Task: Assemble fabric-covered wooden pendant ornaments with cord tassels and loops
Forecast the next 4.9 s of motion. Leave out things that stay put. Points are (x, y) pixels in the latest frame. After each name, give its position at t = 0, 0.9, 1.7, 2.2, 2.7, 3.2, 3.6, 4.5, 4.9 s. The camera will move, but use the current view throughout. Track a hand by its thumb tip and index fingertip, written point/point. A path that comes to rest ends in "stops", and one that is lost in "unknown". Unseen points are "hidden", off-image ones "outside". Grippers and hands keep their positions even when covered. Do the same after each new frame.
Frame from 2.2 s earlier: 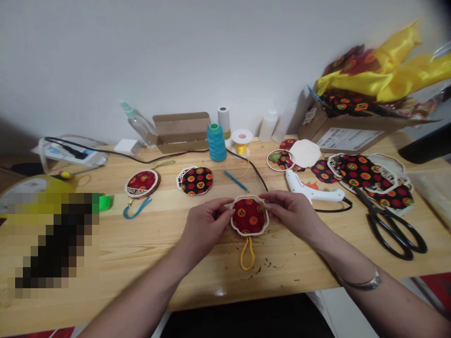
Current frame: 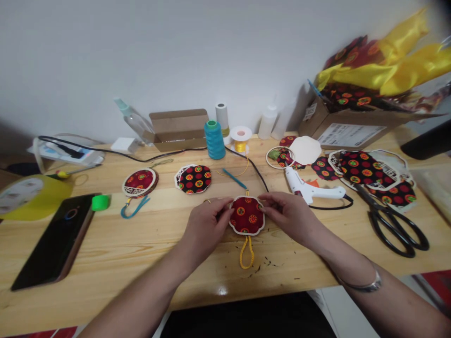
white hot glue gun: (305, 189) (305, 189) (305, 189) (305, 189) (305, 189) (299, 186) (299, 187) (339, 193) (306, 198)
left hand: (232, 208)/(239, 201) (245, 238)/(240, 188) (246, 235)/(242, 188) (246, 234)/(242, 189) (245, 237)/(241, 191) (246, 240)/(242, 191) (245, 239)/(242, 191) stops
right hand: (263, 207)/(256, 199) (257, 232)/(250, 194) (258, 229)/(248, 196) (258, 229)/(248, 198) (257, 229)/(247, 198) (306, 195)/(292, 176) (312, 193)/(297, 180) (324, 200)/(319, 192) (297, 209)/(292, 199)

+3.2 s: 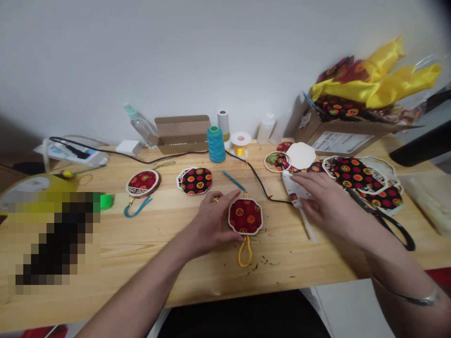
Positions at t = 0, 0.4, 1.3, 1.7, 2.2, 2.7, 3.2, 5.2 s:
scalloped wooden frame ring: (245, 217) (246, 216) (245, 216) (246, 216) (244, 210) (238, 196) (239, 197) (241, 198)
white hot glue gun: (295, 189) (295, 190) (330, 195) (300, 199) (294, 200) (292, 202) (290, 208) (299, 230)
left hand: (245, 239)/(241, 193) (243, 238)/(242, 193) (242, 235)/(242, 193) (244, 236)/(242, 192) (242, 231)/(236, 185) (232, 204)/(227, 182) (233, 206)/(228, 183) (235, 208)/(231, 185)
right hand: (301, 197)/(288, 179) (308, 196)/(293, 183) (317, 201)/(313, 194) (293, 209)/(288, 200) (289, 207)/(286, 205) (287, 207)/(287, 208) (284, 220)/(290, 215) (292, 242)/(311, 236)

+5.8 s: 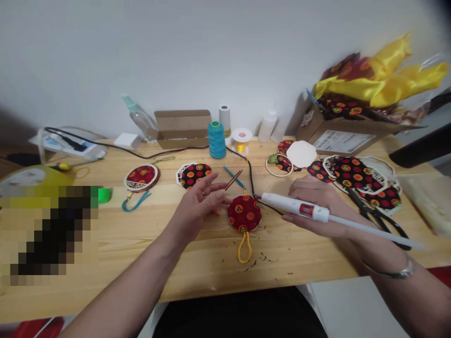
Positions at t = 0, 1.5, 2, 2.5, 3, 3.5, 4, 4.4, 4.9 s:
white hot glue gun: (295, 207) (259, 207) (265, 206) (263, 206) (265, 225) (259, 223) (266, 229) (272, 237) (288, 234)
right hand: (284, 216)/(295, 214) (250, 220)/(264, 214) (255, 218)/(272, 212) (254, 216)/(271, 211) (257, 239)/(271, 227) (252, 236)/(264, 223) (259, 242)/(272, 229) (265, 249)/(276, 237) (281, 249)/(296, 237)

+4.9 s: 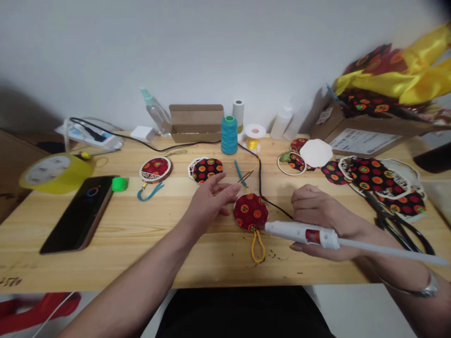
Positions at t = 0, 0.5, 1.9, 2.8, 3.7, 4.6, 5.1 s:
scalloped wooden frame ring: (242, 180) (242, 181) (250, 205) (250, 211) stops
white hot glue gun: (302, 233) (305, 235) (343, 192) (329, 201) (321, 192) (335, 199) (333, 211)
left hand: (240, 184)/(226, 174) (240, 185)/(226, 174) (254, 223)/(236, 182) (253, 228)/(240, 191) stops
right hand: (294, 247)/(310, 236) (296, 247)/(313, 238) (324, 195)/(335, 200) (312, 206)/(318, 204) (327, 188)/(327, 185) (352, 196)/(335, 187) (334, 218)/(325, 213)

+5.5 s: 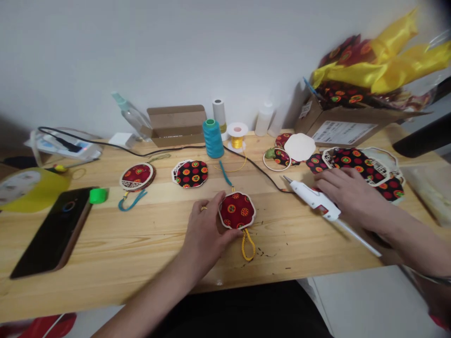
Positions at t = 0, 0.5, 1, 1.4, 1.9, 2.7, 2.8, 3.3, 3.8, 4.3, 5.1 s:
left hand: (240, 227)/(225, 192) (238, 231)/(223, 192) (232, 227)/(218, 194) (232, 225)/(220, 193) (233, 225)/(219, 194) (235, 225)/(216, 187) (233, 226)/(215, 188) (231, 228)/(219, 189) stops
right hand: (318, 197)/(314, 191) (293, 219)/(280, 188) (263, 222)/(253, 186) (262, 221)/(251, 188) (259, 220)/(249, 190) (250, 222)/(242, 188) stops

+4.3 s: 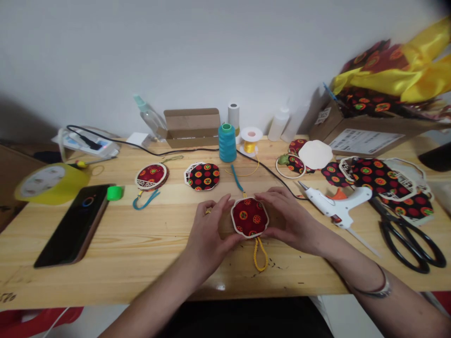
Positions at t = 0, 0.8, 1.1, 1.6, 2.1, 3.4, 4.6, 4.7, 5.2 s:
right hand: (262, 233)/(255, 196) (263, 234)/(256, 196) (263, 235)/(255, 196) (263, 235)/(256, 196) (264, 238)/(257, 195) (261, 233)/(252, 199) (270, 229)/(260, 193) (272, 227)/(262, 190) (274, 226)/(263, 189)

